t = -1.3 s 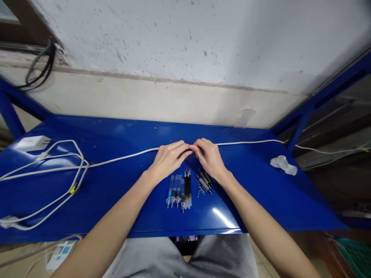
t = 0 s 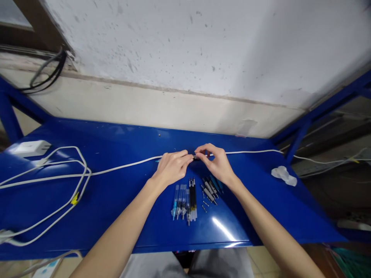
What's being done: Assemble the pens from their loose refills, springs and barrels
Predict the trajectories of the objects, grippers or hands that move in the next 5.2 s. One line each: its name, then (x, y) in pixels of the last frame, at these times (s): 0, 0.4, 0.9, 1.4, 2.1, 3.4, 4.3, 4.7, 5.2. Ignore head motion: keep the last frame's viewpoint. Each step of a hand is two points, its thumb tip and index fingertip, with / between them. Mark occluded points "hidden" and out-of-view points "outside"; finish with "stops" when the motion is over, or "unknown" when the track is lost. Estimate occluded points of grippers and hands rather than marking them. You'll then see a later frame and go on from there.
blue pen grip section: (214, 183) (214, 183) (214, 183) (214, 183) (214, 183) (214, 183) (213, 145) (201, 146) (201, 146)
left hand: (189, 159)/(191, 162) (191, 160)/(193, 162) (193, 159)/(196, 159) (195, 160)/(197, 159) (198, 161)/(198, 161) (198, 162)/(198, 163) (196, 161)/(194, 162) (188, 155)/(189, 154) (189, 153)/(190, 152)
right hand: (198, 156)/(196, 157) (200, 158)/(199, 159) (200, 158)/(198, 158) (198, 159)/(199, 158) (208, 183)/(205, 178) (203, 197)/(196, 197) (214, 149)/(215, 149) (204, 147)/(200, 147) (205, 146)/(201, 146)

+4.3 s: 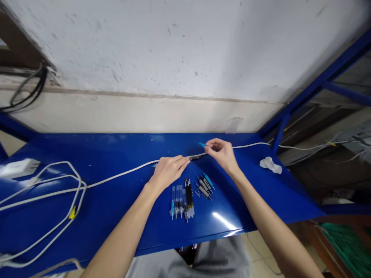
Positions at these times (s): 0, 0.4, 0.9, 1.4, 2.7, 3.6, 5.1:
blue pen grip section: (202, 145) (192, 147) (192, 147) (191, 147) (193, 147) (187, 150) (190, 151)
left hand: (188, 162)/(187, 162) (180, 157)/(181, 156) (182, 155)/(183, 154) (183, 156)/(184, 155) (182, 154)/(182, 147) (183, 156)/(183, 141) (173, 148)/(178, 135)
right hand: (203, 149)/(205, 148) (195, 148)/(191, 148) (195, 146)/(192, 147) (194, 147)/(191, 147) (194, 147)/(193, 147) (192, 150)/(189, 149) (193, 147)/(193, 159)

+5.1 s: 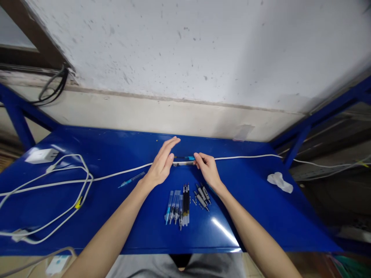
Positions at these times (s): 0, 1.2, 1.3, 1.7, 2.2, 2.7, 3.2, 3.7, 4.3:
black ink refill: (181, 158) (191, 148) (190, 149) (190, 152) (188, 155) hidden hidden hidden hidden
clear pen barrel with blue clip: (131, 180) hidden hidden (176, 156) (178, 156) (182, 162) hidden hidden (184, 164)
blue pen grip section: (191, 158) (200, 153) (199, 154) (200, 152) (196, 155) (192, 162) (189, 164) (189, 165) (193, 161)
left hand: (174, 154)/(181, 140) (178, 157)/(189, 155) (178, 157)/(187, 155) (173, 155)/(179, 155) (177, 157)/(182, 156) (183, 162)/(186, 162) (182, 162)/(185, 163) (184, 163)/(186, 165) (184, 161)/(185, 160)
right hand: (195, 153)/(194, 165) (206, 149)/(199, 160) (204, 149)/(198, 159) (202, 153)/(200, 153) (198, 156)/(196, 155) (195, 158)/(195, 168) (191, 161)/(191, 168) (192, 159)/(193, 174) (195, 157)/(197, 167)

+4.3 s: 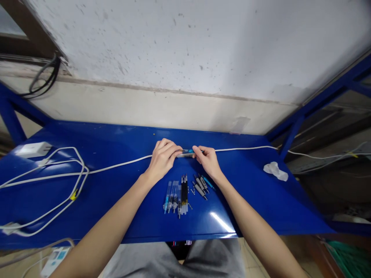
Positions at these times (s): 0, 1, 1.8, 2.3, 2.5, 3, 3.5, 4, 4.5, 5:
clear pen barrel with blue clip: (181, 152) (183, 151) (178, 156) (181, 163) (181, 162) (183, 161) (183, 161) (183, 161) hidden hidden
blue pen grip section: (191, 151) (191, 151) (186, 156) (192, 161) stops
clear pen barrel with blue clip: (168, 197) (168, 197) (168, 197) (168, 197) (168, 197) (168, 197) (171, 179) (175, 155) stops
left hand: (181, 151)/(183, 151) (180, 150)/(181, 153) (181, 158)/(180, 159) (185, 163)/(185, 163) (185, 164)/(185, 163) (176, 169)/(176, 172) (171, 177)/(176, 173) (179, 150)/(183, 144) stops
right hand: (193, 147)/(194, 158) (192, 149)/(193, 158) (187, 157)/(189, 158) (190, 164)/(189, 162) (190, 164)/(189, 164) (195, 160)/(193, 161) (200, 151)/(197, 152) (194, 154)/(188, 152) (186, 218)/(184, 174) (184, 218)/(181, 175)

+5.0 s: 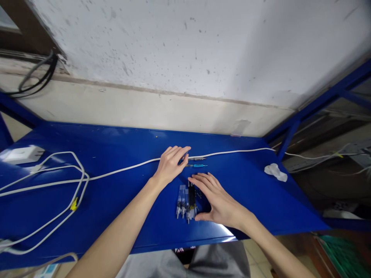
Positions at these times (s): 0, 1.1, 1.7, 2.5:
black ink refill: (195, 196) (199, 147) (200, 146) (197, 153)
left hand: (187, 154)/(191, 149) (189, 161)/(194, 158) (191, 162)/(195, 161) (192, 159)/(193, 159)
right hand: (193, 222)/(188, 179) (191, 160)/(197, 144) (194, 158)/(195, 146) (206, 148)/(202, 146)

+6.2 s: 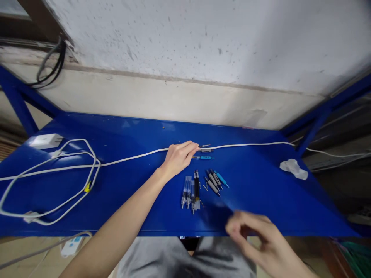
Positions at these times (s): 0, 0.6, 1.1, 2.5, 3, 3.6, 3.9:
left hand: (198, 149)/(199, 149) (196, 149)/(198, 151) (197, 149)/(198, 152) (199, 152)/(201, 149) (202, 155)/(203, 154) (198, 153)/(198, 156) (197, 154)/(198, 158)
right hand: (230, 231)/(221, 223) (204, 207)/(199, 202) (215, 176)/(214, 173) (205, 148)/(204, 149) (202, 152)/(205, 159) (220, 145)/(218, 155) (227, 176)/(227, 178)

